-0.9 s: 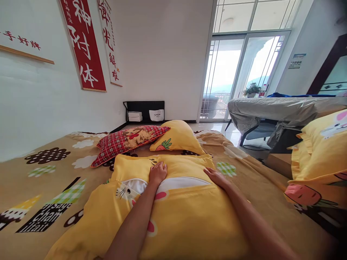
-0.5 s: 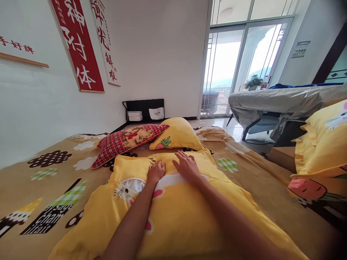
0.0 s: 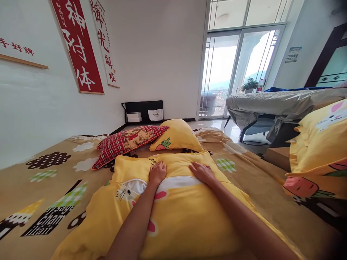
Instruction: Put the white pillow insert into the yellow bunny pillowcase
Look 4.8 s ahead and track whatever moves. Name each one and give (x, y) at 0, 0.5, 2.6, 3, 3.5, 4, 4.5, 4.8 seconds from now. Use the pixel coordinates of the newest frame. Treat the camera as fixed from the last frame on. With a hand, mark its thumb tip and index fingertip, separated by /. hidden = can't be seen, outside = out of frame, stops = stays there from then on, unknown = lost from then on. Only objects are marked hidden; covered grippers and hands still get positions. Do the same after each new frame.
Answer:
yellow bunny pillowcase with white insert: (171, 205) (169, 204) (168, 197) (168, 154) (168, 178) (171, 188) (173, 191) (170, 192)
left hand: (164, 164)/(163, 162) (149, 173)/(148, 165) (109, 185)/(108, 190) (78, 141)/(79, 147) unknown
right hand: (190, 165)/(190, 164) (197, 165)/(197, 166) (217, 168)/(216, 172) (235, 133)/(230, 133) (234, 151)/(237, 156) (215, 150)/(211, 150) (205, 169)/(207, 163) (215, 172)/(221, 174)

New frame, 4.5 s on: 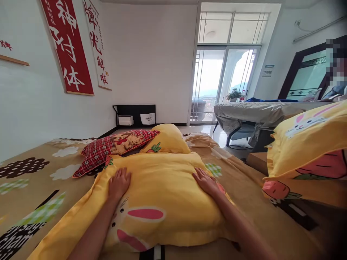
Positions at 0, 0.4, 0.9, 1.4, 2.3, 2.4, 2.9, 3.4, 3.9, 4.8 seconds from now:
yellow bunny pillowcase with white insert: (162, 199) (158, 200) (156, 199) (155, 210) (158, 210) (159, 210) (153, 202) (157, 205) stops
left hand: (130, 174)/(126, 169) (107, 186)/(106, 182) (91, 201)/(91, 208) (76, 212)/(75, 213) (133, 168)/(132, 167) (129, 169)/(129, 169) (117, 171)/(119, 170) (136, 186)/(142, 176) stops
right hand: (194, 175)/(195, 169) (203, 178)/(209, 180) (212, 181)/(214, 187) (221, 184)/(227, 188) (180, 164)/(180, 168) (184, 165)/(184, 168) (175, 165)/(175, 159) (190, 171)/(189, 167) stops

